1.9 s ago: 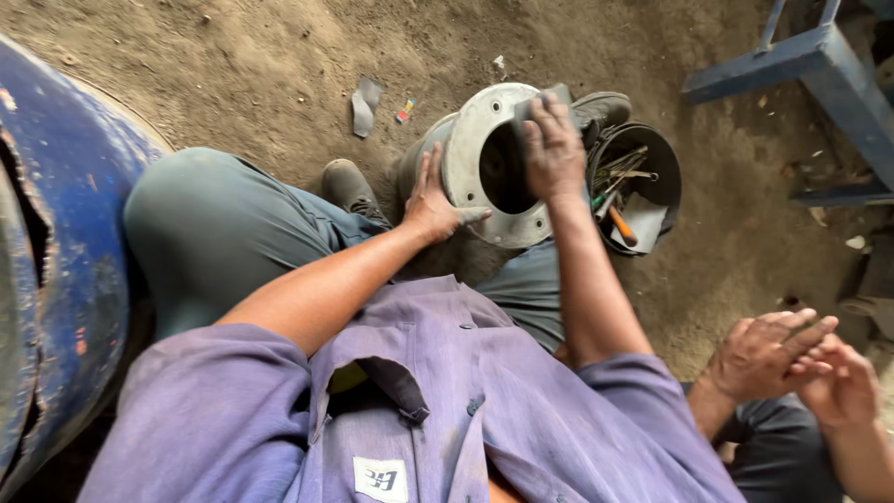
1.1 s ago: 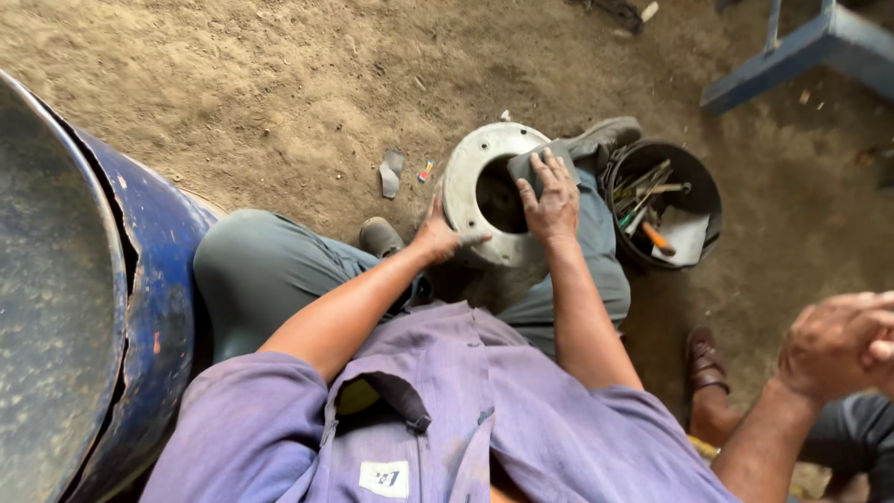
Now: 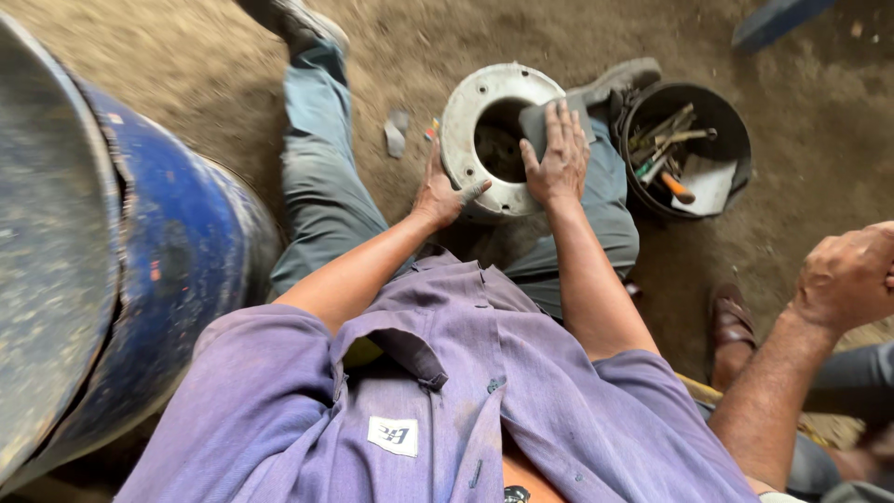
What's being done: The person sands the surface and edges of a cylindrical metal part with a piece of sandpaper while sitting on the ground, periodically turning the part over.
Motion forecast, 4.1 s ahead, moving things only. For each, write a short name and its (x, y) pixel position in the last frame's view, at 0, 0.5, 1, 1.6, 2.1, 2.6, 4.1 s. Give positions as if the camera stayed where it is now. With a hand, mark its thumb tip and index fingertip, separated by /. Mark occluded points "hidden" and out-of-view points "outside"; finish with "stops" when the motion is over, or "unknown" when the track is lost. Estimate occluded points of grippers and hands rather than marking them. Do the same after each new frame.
cylindrical metal part with flange: (504, 142) (509, 158) (507, 159) (510, 174) (508, 162) (504, 162) (514, 154)
dark grey sandpaper piece: (552, 122) (549, 116) (473, 130) (470, 155) (494, 160) (491, 191) (486, 149)
left hand: (488, 186)/(436, 132) (463, 123)/(455, 121) (491, 106)/(482, 108) (489, 110)/(473, 123) (482, 86)/(471, 108) (479, 86)/(471, 102) (483, 79)/(468, 101)
right hand: (524, 145)/(551, 107) (526, 129)/(547, 101) (460, 169)/(457, 128) (453, 192)/(449, 163) (461, 200)/(466, 164) (465, 227)/(466, 191) (459, 185)/(461, 147)

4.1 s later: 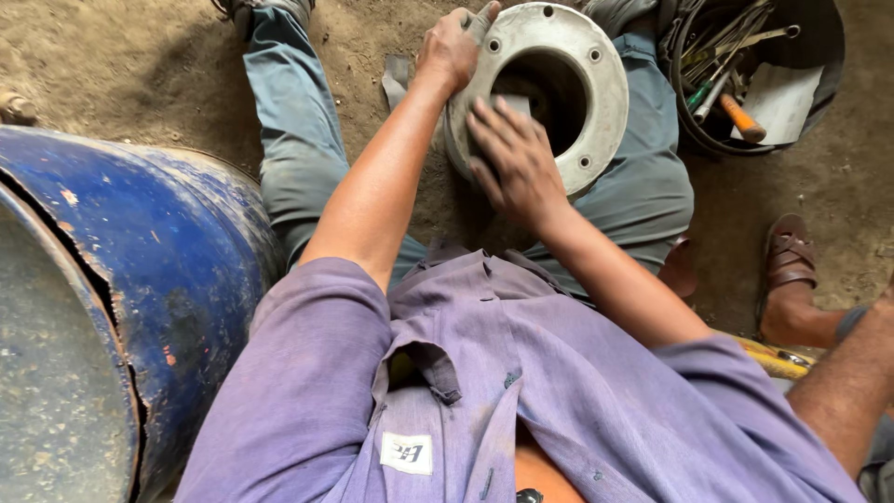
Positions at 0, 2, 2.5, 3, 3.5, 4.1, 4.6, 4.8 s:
cylindrical metal part with flange: (539, 101) (525, 110) (530, 108) (533, 114) (529, 103) (512, 100) (507, 115) (512, 119)
dark grey sandpaper piece: (503, 117) (588, 92) (598, 97) (595, 145) (597, 65) (570, 174) (584, 99) (591, 150)
left hand: (495, 7)/(478, 35) (481, 66)/(480, 63) (482, 66)/(480, 57) (484, 72)/(476, 50) (489, 99)/(444, 34) (467, 71)/(473, 11) (465, 67)/(470, 27) (467, 71)/(468, 16)
right hand: (474, 166)/(472, 118) (594, 86)/(590, 54) (595, 98)/(598, 65) (592, 150)/(592, 116) (594, 62)/(600, 28) (551, 195)/(550, 155) (581, 107)/(583, 68) (586, 156)/(588, 117)

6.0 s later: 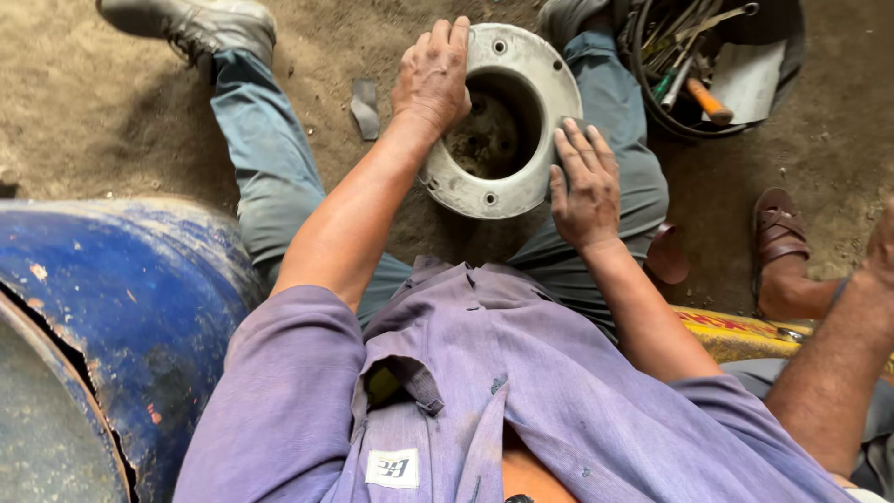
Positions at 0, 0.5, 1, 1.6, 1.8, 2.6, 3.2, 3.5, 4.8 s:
cylindrical metal part with flange: (492, 122) (482, 127) (476, 133) (474, 128) (474, 129) (470, 121) (473, 115) (478, 121) (479, 122)
dark grey sandpaper piece: (567, 149) (555, 162) (541, 79) (547, 174) (538, 114) (531, 76) (536, 52) (547, 156) (526, 152)
left hand: (448, 77)/(458, 14) (459, 83)/(477, 24) (446, 122)/(406, 48) (433, 110)/(427, 43) (415, 102)/(421, 33) (422, 88)/(421, 36) (420, 82)/(420, 39) (424, 84)/(425, 46) (438, 83)/(424, 52)
right hand: (555, 165)/(559, 127) (542, 179)/(538, 145) (529, 96)/(521, 55) (534, 199)/(523, 165) (535, 125)/(526, 89) (525, 96)/(520, 56) (524, 90)/(514, 52) (535, 174)/(522, 144) (524, 152)/(519, 130)

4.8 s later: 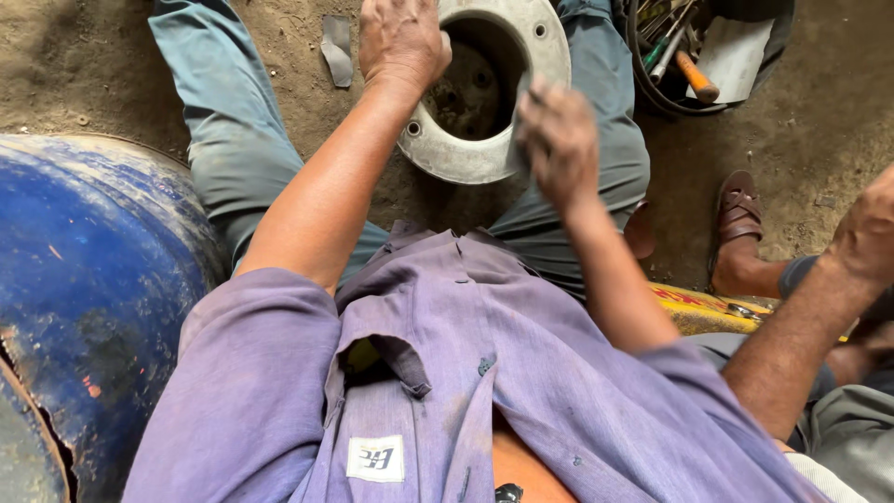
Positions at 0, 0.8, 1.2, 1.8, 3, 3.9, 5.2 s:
cylindrical metal part with flange: (475, 82) (471, 82) (478, 83) (462, 102) (457, 89) stops
dark grey sandpaper piece: (528, 123) (557, 45) (568, 96) (523, 166) (539, 49) (536, 99) (527, 143)
left hand: (434, 29)/outside (432, 35)/outside (435, 32)/(421, 6) (446, 38)/outside (404, 38)/(398, 12) (406, 40)/(393, 5) (405, 45)/outside
right hand: (525, 123)/(524, 98) (539, 42)/(553, 17) (541, 103)/(550, 83) (507, 171)/(522, 145) (526, 61)/(530, 42) (516, 111)/(517, 95) (511, 150)/(514, 136)

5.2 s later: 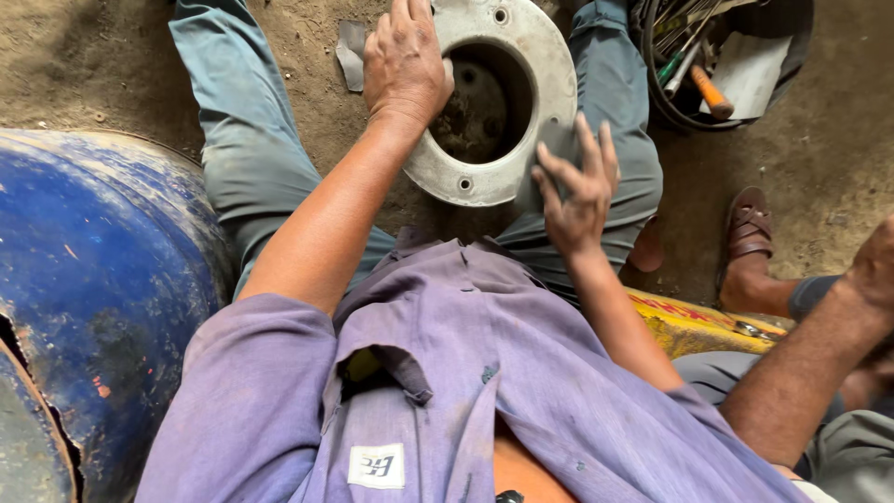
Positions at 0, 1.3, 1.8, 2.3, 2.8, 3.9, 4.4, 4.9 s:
cylindrical metal part with flange: (478, 103) (468, 96) (458, 88) (470, 88) (468, 98) (466, 77) (470, 88) (469, 88)
dark grey sandpaper piece: (550, 159) (537, 157) (552, 77) (550, 19) (558, 96) (557, 100) (549, 137) (558, 61)
left hand: (428, 57)/(415, 9) (437, 36)/outside (403, 64)/outside (418, 63)/outside (407, 73)/outside (431, 26)/outside (425, 60)/outside (402, 52)/outside
right hand: (534, 166)/(537, 151) (516, 175)/(513, 153) (525, 106)/(525, 78) (537, 42)/(533, 8) (544, 113)/(537, 81) (533, 123)/(540, 81) (527, 164)/(531, 124) (540, 87)/(537, 44)

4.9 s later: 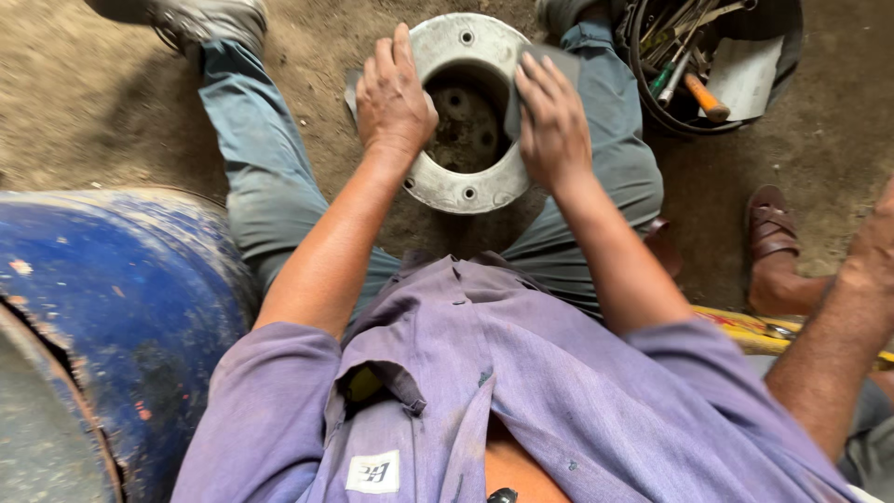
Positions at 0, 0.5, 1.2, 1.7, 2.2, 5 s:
cylindrical metal part with flange: (465, 115) (464, 115) (468, 127) (449, 124) (449, 122) (458, 129)
dark grey sandpaper piece: (542, 78) (548, 80) (550, 95) (550, 148) (526, 83) (516, 170)
left hand: (402, 92)/(391, 23) (412, 85)/(409, 18) (427, 136)/(369, 65) (404, 115)/(385, 26) (390, 113)/(380, 31) (426, 81)/(403, 77)
right hand: (529, 104)/(520, 67) (533, 103)/(530, 74) (540, 111)/(540, 80) (532, 171)/(533, 135) (522, 101)/(516, 68) (514, 175)/(506, 147)

